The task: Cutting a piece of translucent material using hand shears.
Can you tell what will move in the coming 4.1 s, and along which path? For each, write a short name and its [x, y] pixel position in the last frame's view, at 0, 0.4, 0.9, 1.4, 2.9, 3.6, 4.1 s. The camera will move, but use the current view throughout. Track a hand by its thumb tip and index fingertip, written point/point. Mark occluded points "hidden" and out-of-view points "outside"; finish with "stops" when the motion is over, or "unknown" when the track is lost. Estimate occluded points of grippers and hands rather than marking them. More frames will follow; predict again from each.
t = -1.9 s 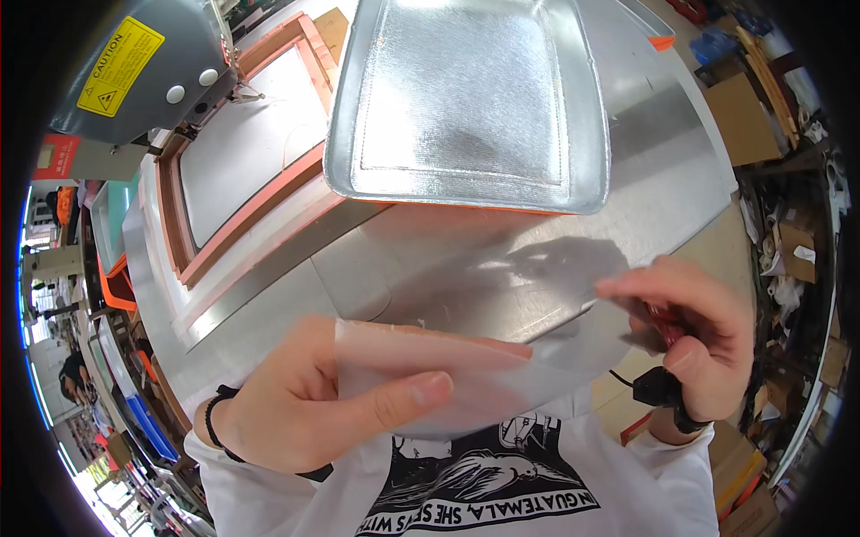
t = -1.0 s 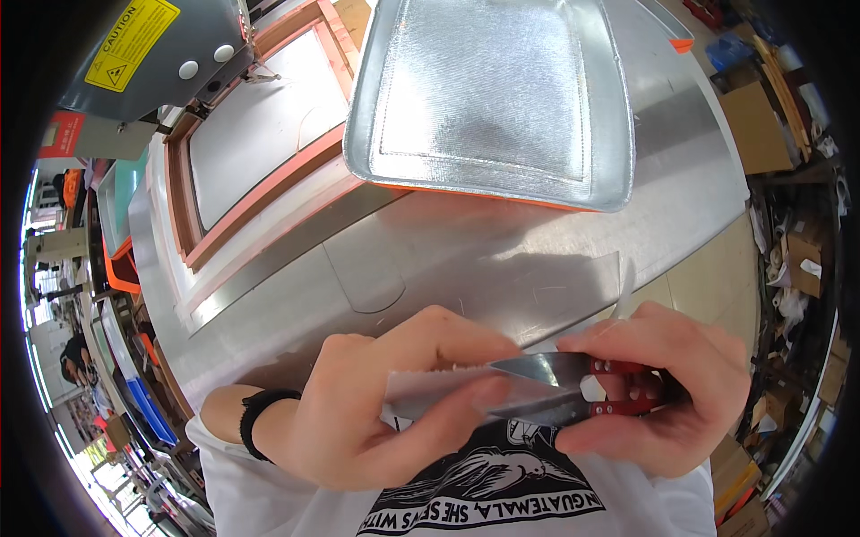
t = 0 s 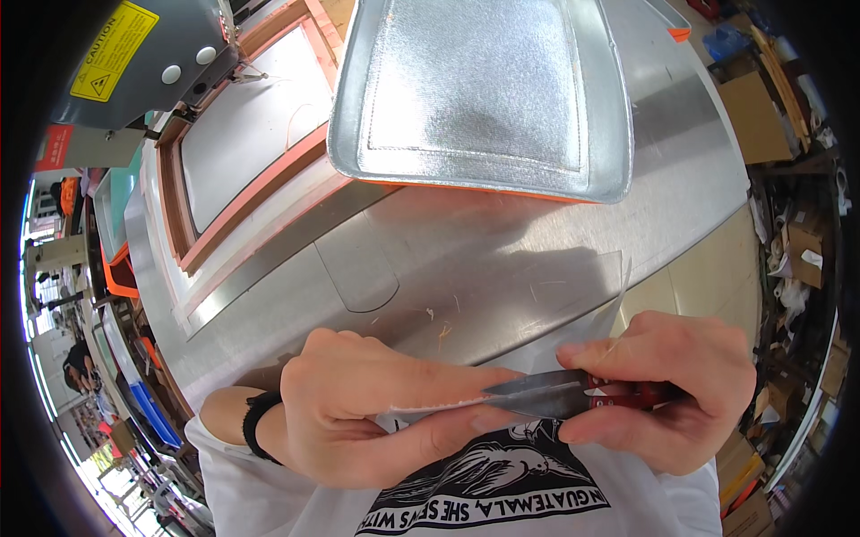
translucent plastic sheet: [524, 361] [525, 364] [522, 370] [519, 373] [519, 372] [538, 375] [536, 374]
red-handled thread snips: [591, 392] [589, 400] [589, 404] [585, 407] [584, 405] [594, 409] [591, 403]
left hand: [477, 417]/[511, 377] [470, 421]/[507, 380] [474, 430]/[509, 388] [472, 430]/[513, 393] [463, 429]/[496, 398] [488, 448]/[496, 411] [486, 433]/[507, 399]
right hand: [547, 450]/[584, 345] [549, 461]/[583, 353] [550, 458]/[580, 361] [544, 469]/[578, 362] [542, 463]/[574, 357] [558, 465]/[586, 370] [562, 455]/[585, 371]

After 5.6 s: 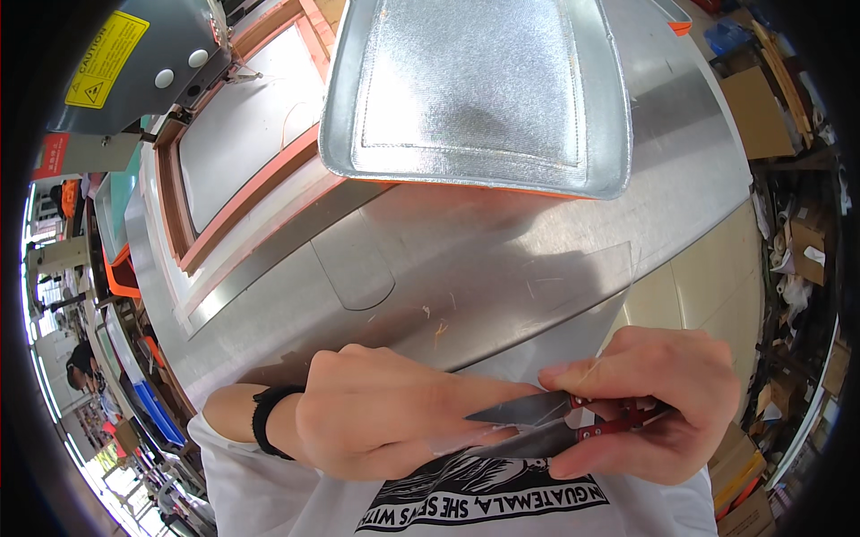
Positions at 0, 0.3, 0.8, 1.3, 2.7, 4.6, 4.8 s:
translucent plastic sheet: [524, 373] [523, 375] [523, 378] [541, 382] [538, 390] [522, 376] [516, 379]
red-handled thread snips: [576, 418] [574, 420] [573, 420] [642, 365] [647, 403] [586, 407] [579, 410]
left hand: [476, 429]/[496, 389] [477, 439]/[502, 410] [476, 432]/[511, 398] [496, 420]/[535, 398] [482, 424]/[500, 406] [477, 446]/[453, 410] [459, 451]/[461, 409]
right hand: [536, 471]/[565, 369] [540, 477]/[566, 374] [535, 478]/[567, 377] [632, 413]/[614, 338] [630, 451]/[611, 350] [572, 464]/[561, 371] [563, 466]/[557, 372]

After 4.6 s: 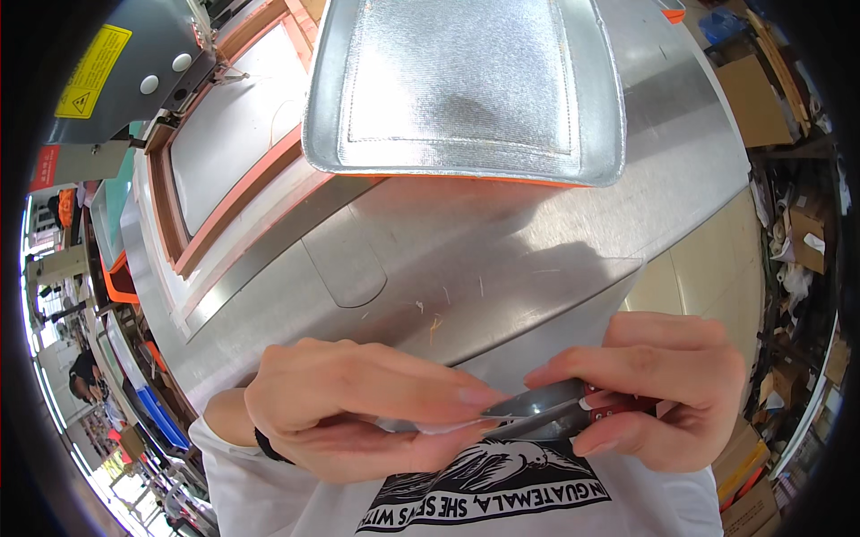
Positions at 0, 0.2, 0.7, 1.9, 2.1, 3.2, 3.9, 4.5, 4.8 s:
translucent plastic sheet: [517, 373] [511, 376] [510, 375] [497, 367] [494, 369] [527, 370] [520, 368] [526, 370] [532, 375]
red-handled thread snips: [585, 404] [578, 408] [572, 410] [554, 405] [555, 415] [599, 396] [583, 403] [582, 409] [607, 391]
left hand: [472, 446]/[446, 409] [453, 451]/[453, 408] [464, 444]/[441, 401] [470, 431]/[453, 417] [471, 430]/[456, 417] [484, 430]/[485, 404] [480, 440]/[480, 416] [479, 440]/[484, 423] [491, 449]/[478, 425]
right hand: [571, 464]/[558, 366] [561, 466]/[554, 367] [560, 464]/[548, 369] [537, 467]/[536, 359] [533, 474]/[533, 365] [592, 452]/[574, 359] [567, 453]/[560, 366] [569, 455]/[561, 373] [591, 455]/[573, 366]

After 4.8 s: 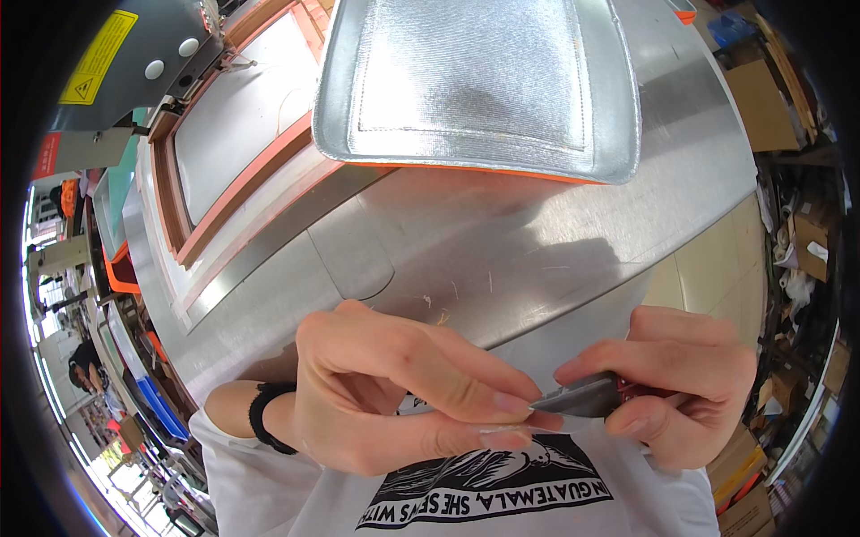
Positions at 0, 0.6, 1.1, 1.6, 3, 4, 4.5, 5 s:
translucent plastic sheet: [544, 373] [545, 372] [556, 385] [524, 364] [504, 384] [508, 385] [511, 379] [516, 378]
red-handled thread snips: [618, 391] [594, 418] [648, 378] [587, 400] [633, 379] [579, 419] [576, 416] [569, 418]
left hand: [500, 448]/[489, 423] [494, 438]/[507, 422] [509, 457]/[487, 439] [490, 424]/[493, 398] [479, 378]/[494, 354] [482, 459]/[460, 423] [475, 442]/[488, 405] [476, 436]/[492, 398]
right hand: [602, 455]/[584, 365] [577, 467]/[577, 382] [641, 411]/[598, 361] [572, 468]/[570, 356] [552, 407]/[583, 364] [535, 501]/[554, 353] [523, 494]/[550, 359] [511, 487]/[548, 362]

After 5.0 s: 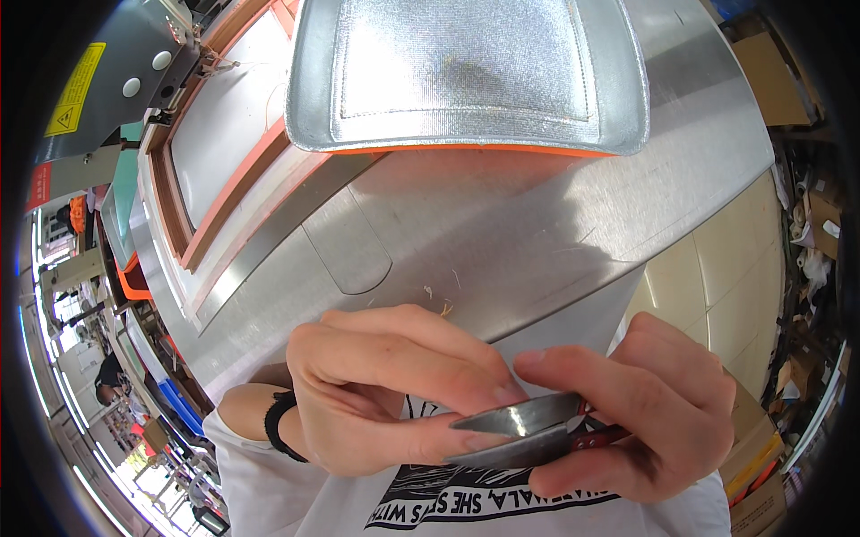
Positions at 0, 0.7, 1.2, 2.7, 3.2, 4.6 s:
translucent plastic sheet: [516, 380] [508, 370] [510, 363] [529, 407] [540, 438] [489, 464]
red-handled thread snips: [576, 424] [584, 410] [581, 404] [722, 356] [681, 372] [642, 432]
left hand: [473, 443]/[487, 404] [471, 434]/[483, 390] [474, 432]/[480, 389] [473, 385]/[457, 261] [458, 435]/[489, 401] [467, 470]/[484, 442]
right hand: [511, 496]/[554, 361] [533, 481]/[559, 347] [536, 479]/[561, 346] [662, 392]/[659, 356] [642, 441]/[635, 351] [607, 490]/[623, 395]

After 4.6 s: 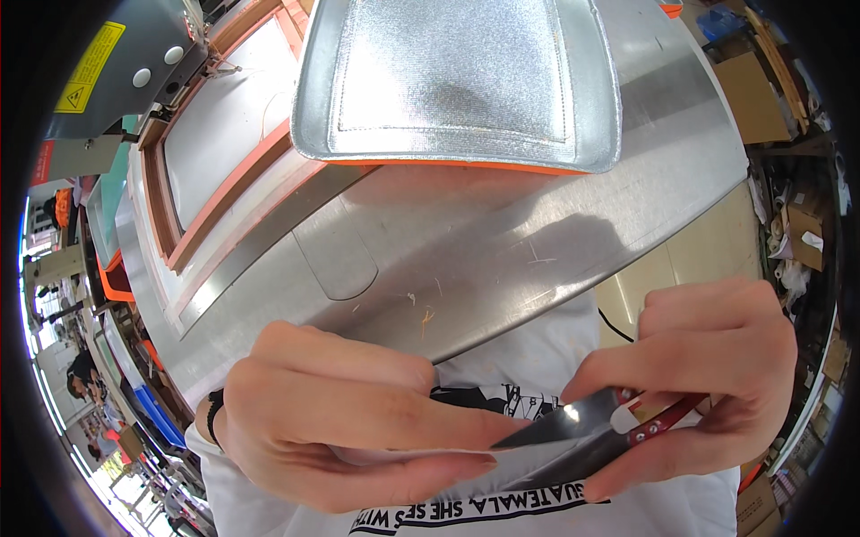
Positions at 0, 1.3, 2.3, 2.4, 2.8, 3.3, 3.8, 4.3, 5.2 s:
translucent plastic sheet: [477, 454] [477, 462] [456, 466] [456, 466] [450, 467] [449, 466] [435, 471] [443, 474] [423, 472]
red-handled thread snips: [619, 420] [607, 421] [584, 427] [581, 428] [577, 431] [578, 422] [564, 434] [569, 441] [547, 446]
left hand: [455, 462]/[472, 432] [469, 466]/[452, 436] [461, 477]/[427, 431] [461, 476]/[426, 431] [470, 479]/[432, 432] [471, 467]/[430, 445] [477, 485]/[429, 435] [474, 484]/[432, 436] [479, 498]/[446, 415]
right hand: [591, 478]/[600, 386] [573, 477]/[575, 395] [550, 478]/[555, 400] [547, 478]/[553, 400] [542, 481]/[545, 401] [545, 473]/[548, 398] [531, 484]/[532, 409] [536, 491]/[537, 410] [508, 494]/[520, 405]

